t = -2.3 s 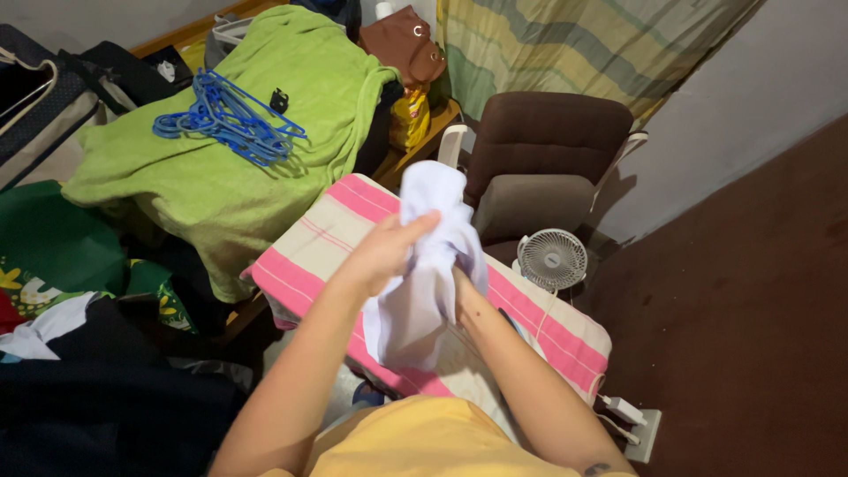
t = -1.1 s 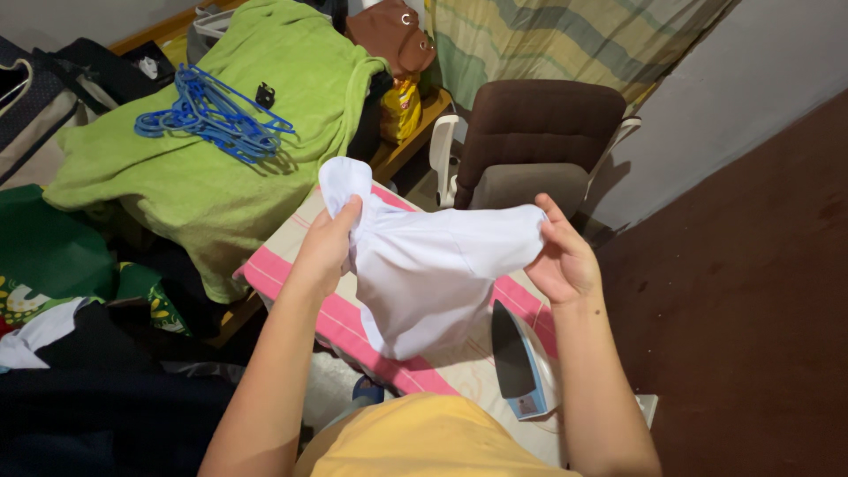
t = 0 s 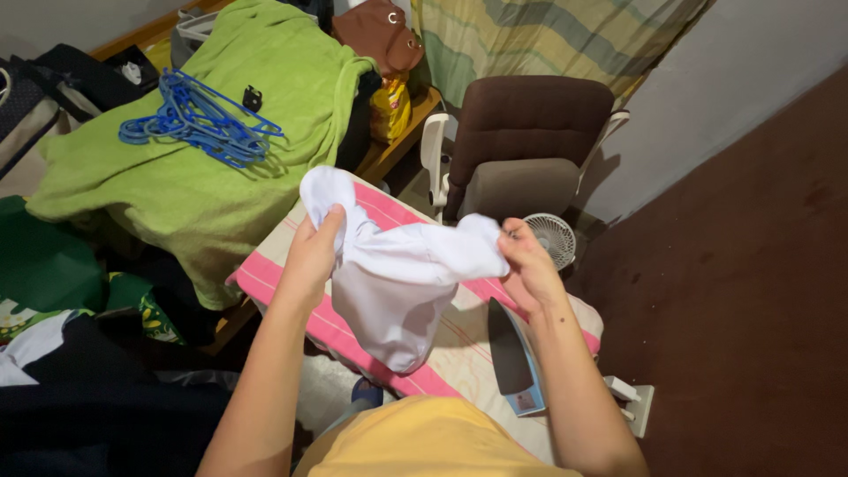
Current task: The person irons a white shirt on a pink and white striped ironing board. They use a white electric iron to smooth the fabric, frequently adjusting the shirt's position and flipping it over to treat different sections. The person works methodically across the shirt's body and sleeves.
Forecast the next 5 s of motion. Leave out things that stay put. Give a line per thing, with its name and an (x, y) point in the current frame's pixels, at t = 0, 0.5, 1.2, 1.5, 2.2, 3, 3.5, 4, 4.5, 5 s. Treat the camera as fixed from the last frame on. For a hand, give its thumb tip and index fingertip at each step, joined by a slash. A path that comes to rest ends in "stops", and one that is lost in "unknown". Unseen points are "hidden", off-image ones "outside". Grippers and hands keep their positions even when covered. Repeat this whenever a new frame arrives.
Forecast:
white shirt: (395, 276) (421, 304) (406, 290) (426, 281) (421, 268) (428, 267) (422, 255) (382, 240) (324, 206) (351, 283)
left hand: (336, 207)/(346, 201) (434, 272)/(426, 252) (405, 243)/(415, 244) (412, 271)/(403, 247) (371, 235)/(364, 233) (382, 259)/(367, 247) (363, 241)/(350, 241) (311, 187)/(299, 180) (350, 276)/(354, 256) (407, 364)/(412, 358)
right hand: (504, 242)/(507, 232) (463, 244)/(462, 224) (442, 263)/(447, 250) (505, 186)/(510, 197) (500, 177)/(506, 178) (501, 175)/(498, 183) (515, 142)/(505, 162) (448, 123)/(450, 126) (452, 162)/(439, 169) (449, 294)/(455, 277)

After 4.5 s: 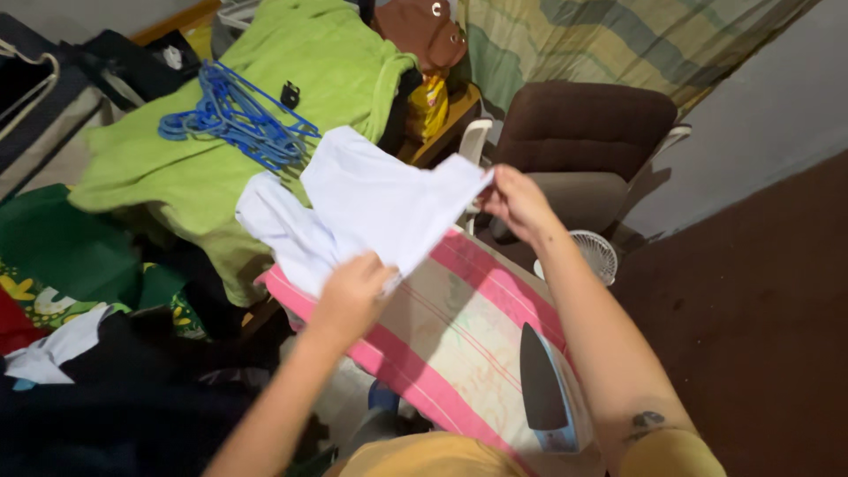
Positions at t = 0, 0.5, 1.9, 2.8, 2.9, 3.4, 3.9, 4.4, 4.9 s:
white shirt: (360, 212) (381, 285) stops
white and blue electric iron: (549, 387) (549, 387) (542, 378) (482, 306) (481, 297) (483, 290) (493, 301) (486, 297) (480, 294)
left hand: (387, 293)/(393, 273) (434, 375)/(439, 369) (451, 387)/(442, 347) (455, 396)/(430, 342) stops
right hand: (498, 168)/(483, 175) (479, 302)/(485, 284) (535, 369)/(531, 376) (472, 301)/(489, 300) (471, 294)/(489, 294) (474, 285)/(492, 287) (488, 295)/(507, 296) (481, 293)/(499, 290) (470, 289)/(488, 290)

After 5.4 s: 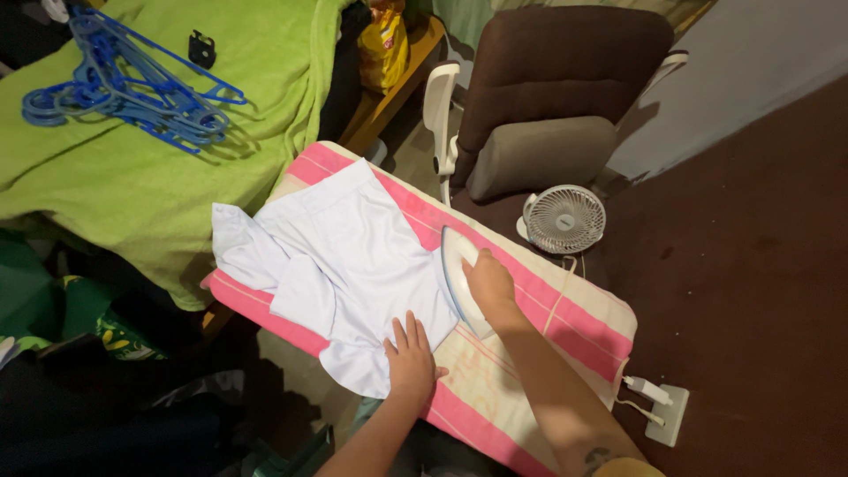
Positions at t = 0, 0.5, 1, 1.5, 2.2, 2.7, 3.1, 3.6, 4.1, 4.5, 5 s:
white and blue electric iron: (466, 278) (477, 302) (457, 320) (448, 336) (454, 335) (455, 342) (452, 339) (445, 337) (434, 337) stops
left hand: (446, 373)/(415, 323) (419, 374)/(406, 344) (400, 370)/(395, 360) (375, 319)/(360, 320) (375, 301)/(366, 315) (367, 303)/(364, 315) (383, 309)/(373, 324) (371, 312)/(369, 327) (369, 313)/(368, 320) stops
right hand: (462, 264)/(483, 261) (475, 281)/(495, 282) (452, 306)/(470, 305) (442, 321)/(459, 321) (454, 331)/(472, 324) (458, 347)/(470, 331) (454, 346)/(467, 331) (449, 344)/(462, 327) (435, 343)/(448, 328) stops

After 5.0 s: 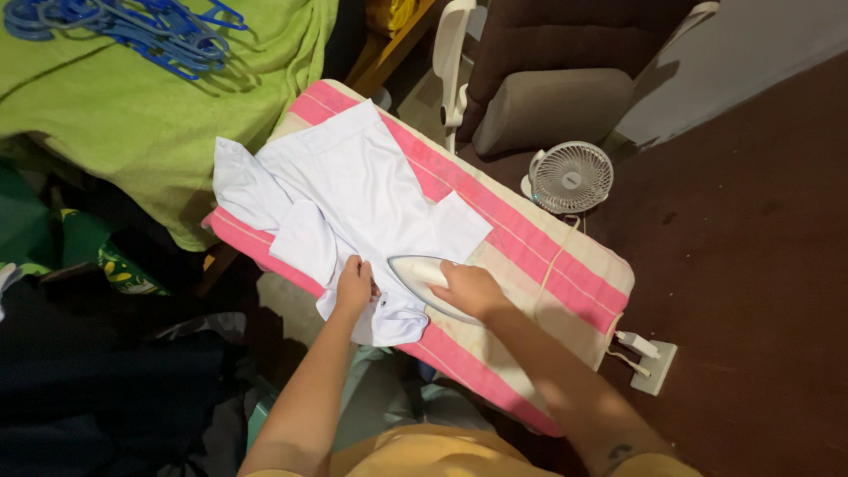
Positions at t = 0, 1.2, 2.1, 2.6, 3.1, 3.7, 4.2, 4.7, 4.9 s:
white and blue electric iron: (432, 284) (442, 274) (429, 270) (412, 273) (431, 270) (451, 265) (463, 251) (480, 263) (489, 273)
right hand: (434, 289)/(447, 277) (438, 262)/(459, 264) (424, 265)/(443, 262) (410, 271)/(427, 262) (427, 261)/(448, 260) (448, 249)/(469, 252) (459, 234)/(481, 235) (478, 249)/(499, 249) (489, 251)/(505, 252)

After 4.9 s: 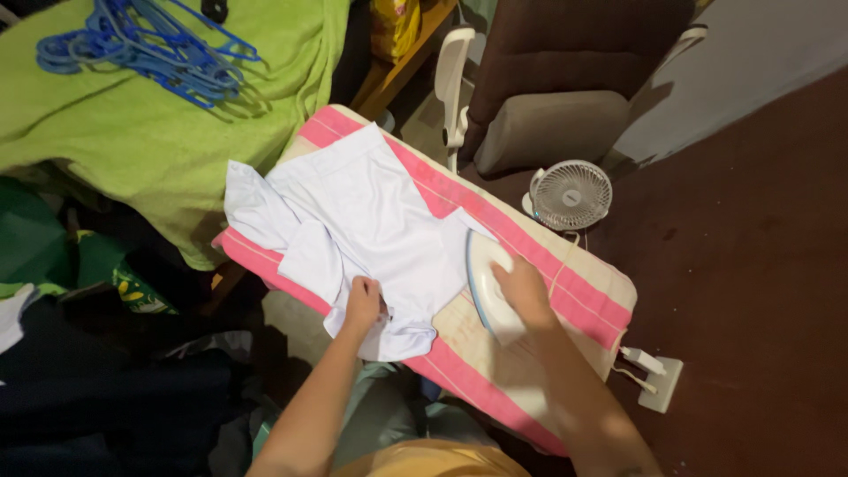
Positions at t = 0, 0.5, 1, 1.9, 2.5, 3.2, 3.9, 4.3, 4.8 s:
white shirt: (354, 238) (354, 232) (355, 232) (330, 228) (327, 198) (360, 235) stops
white and blue electric iron: (493, 285) (527, 303) (543, 302) stops
left hand: (376, 281)/(373, 286) (440, 318)/(436, 306) (423, 315)/(426, 303) (285, 269)/(270, 268) (429, 162)/(443, 153) (423, 299)/(419, 301) (424, 315)/(419, 313) stops
right hand: (492, 263)/(508, 264) (554, 282)/(545, 299) (567, 274)/(570, 270) (426, 292)/(418, 286) (465, 294)/(453, 292) (470, 316)/(467, 314) (446, 208)/(461, 188) (503, 193)/(505, 187) (466, 305)/(471, 284)

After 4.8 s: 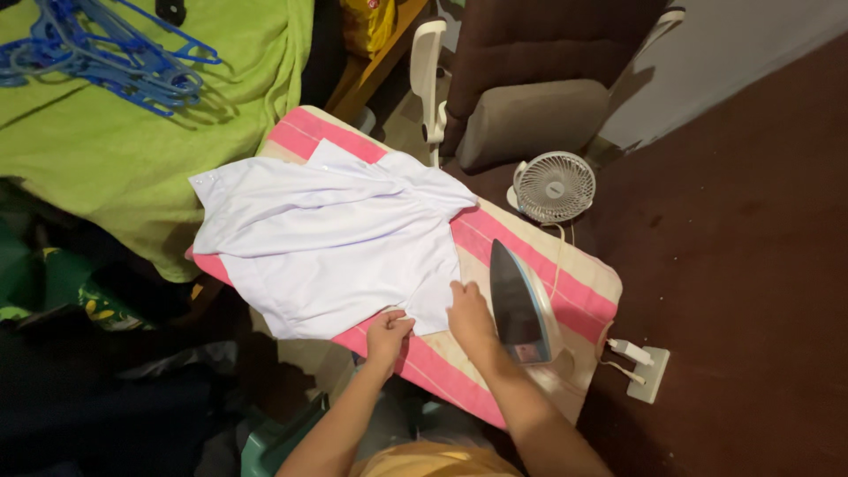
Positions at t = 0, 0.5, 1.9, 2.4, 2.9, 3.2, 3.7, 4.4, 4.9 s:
white and blue electric iron: (522, 305) (522, 305) (459, 289) (462, 287) (463, 285) (460, 287) (488, 284) (459, 315) (457, 322)
left hand: (412, 320)/(406, 313) (390, 314)/(394, 322) (374, 304)/(377, 310) (375, 304)/(379, 312) (377, 305)/(380, 313) (376, 305)/(379, 314) (377, 306)/(379, 314) (413, 326)/(404, 340) (411, 327)/(404, 335)
right hand: (448, 308)/(453, 287) (571, 272)/(568, 273) (446, 303)/(458, 281) (452, 303)/(465, 281) (452, 297)/(465, 277) (449, 303)/(463, 282) (472, 286)/(491, 271) (458, 300)/(476, 305) (452, 309)/(471, 312)

